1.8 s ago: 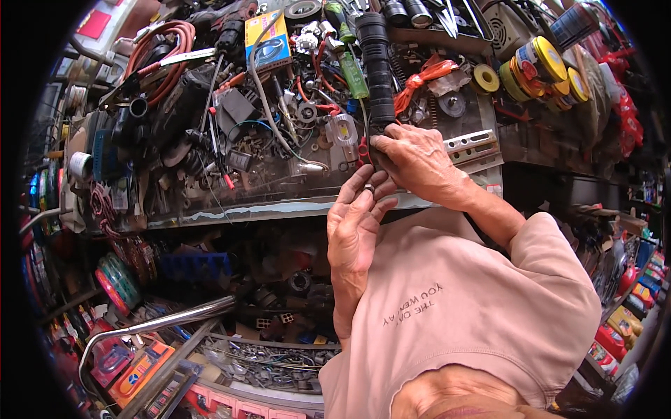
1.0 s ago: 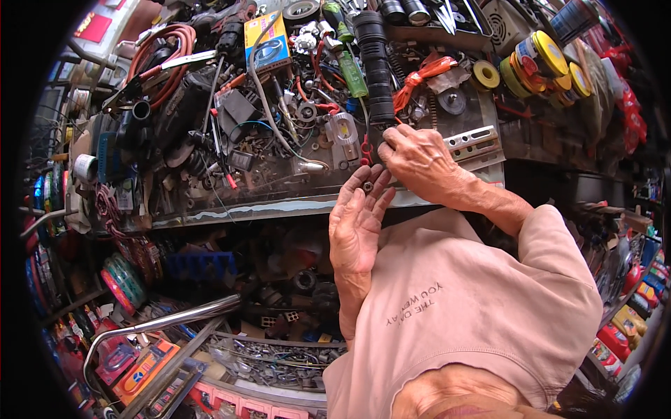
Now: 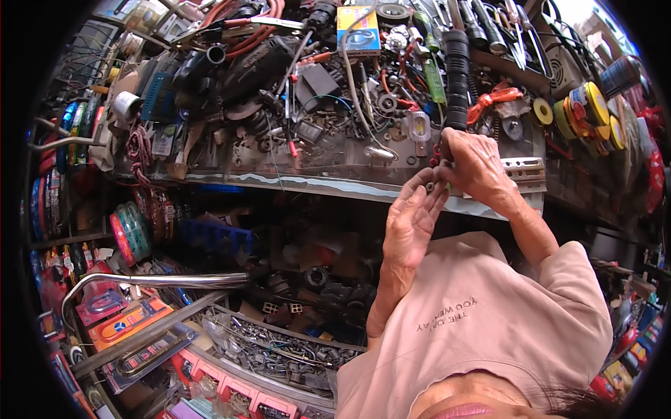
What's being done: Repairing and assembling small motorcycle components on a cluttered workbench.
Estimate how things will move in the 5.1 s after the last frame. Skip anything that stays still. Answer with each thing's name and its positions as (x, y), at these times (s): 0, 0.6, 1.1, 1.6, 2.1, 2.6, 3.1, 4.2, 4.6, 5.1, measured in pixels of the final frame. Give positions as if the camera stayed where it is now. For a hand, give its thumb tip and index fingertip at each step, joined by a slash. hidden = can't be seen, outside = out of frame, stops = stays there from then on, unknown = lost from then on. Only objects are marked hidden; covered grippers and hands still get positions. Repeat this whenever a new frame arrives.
small metal nut: (430, 188) (429, 187) (389, 218) (396, 209) hidden hidden hidden hidden hidden hidden
silver LED bulb with yellow chip: (419, 129) (419, 129) (419, 129) (419, 129) (415, 120) (417, 127) (420, 128) (433, 150) (437, 157) (433, 161)
left hand: (419, 189)/(430, 171) (403, 183)/(426, 169) (369, 199)/(382, 187) (368, 192)/(393, 172) (394, 161)/(387, 148) (382, 160)/(377, 146) (386, 176)/(390, 161) (387, 175)/(389, 163) (385, 166)/(378, 167) (376, 170)/(365, 167)
right hand: (445, 166)/(452, 153) (445, 171)/(450, 160) (398, 141)/(397, 140) (414, 214)/(397, 197) (406, 155)/(405, 146) (421, 162)/(418, 153) (440, 147)/(444, 150) (418, 157)/(411, 145) (451, 189)/(436, 165) (449, 193)/(433, 167)

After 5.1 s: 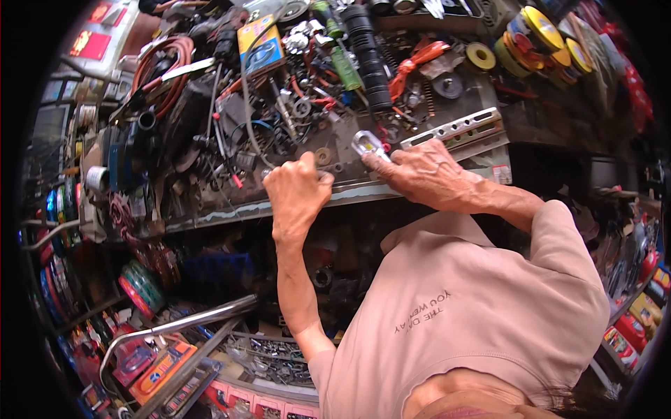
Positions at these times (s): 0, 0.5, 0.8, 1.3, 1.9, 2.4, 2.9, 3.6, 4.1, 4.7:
threaded metal fitting with hex collar: hidden hidden hidden (395, 135) (384, 145) (378, 149) (370, 156) (369, 164) (365, 176) (367, 179)
left hand: (320, 172)/(309, 173) (354, 162)/(350, 161) (397, 166)/(393, 152) (390, 157)/(389, 147) (369, 143)/(383, 138) (360, 146)/(374, 156) (358, 162)/(366, 149) (366, 178)/(369, 155) (348, 183)/(373, 174) (345, 185)/(376, 187)
right hand: (398, 175)/(373, 154) (436, 134)/(431, 123) (424, 133)/(437, 134) (412, 144)/(417, 136) (402, 139)/(401, 159) (396, 141)/(387, 163) (389, 152)/(381, 162) (384, 165)/(379, 181) (389, 152)/(383, 165) (386, 165)/(372, 168)

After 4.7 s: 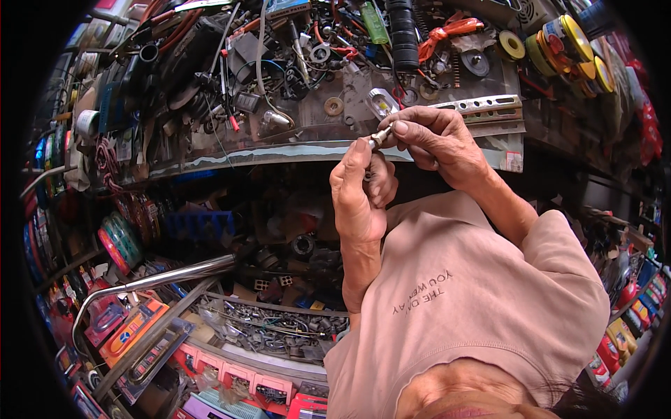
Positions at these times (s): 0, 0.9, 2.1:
threaded metal fitting with hex collar: (380, 137) (379, 136) (366, 135)
left hand: (355, 139)/(388, 148) (356, 141)/(386, 154) (357, 142)/(352, 129)
right hand: (404, 125)/(386, 127) (395, 142)/(382, 126) (390, 136)/(373, 157)

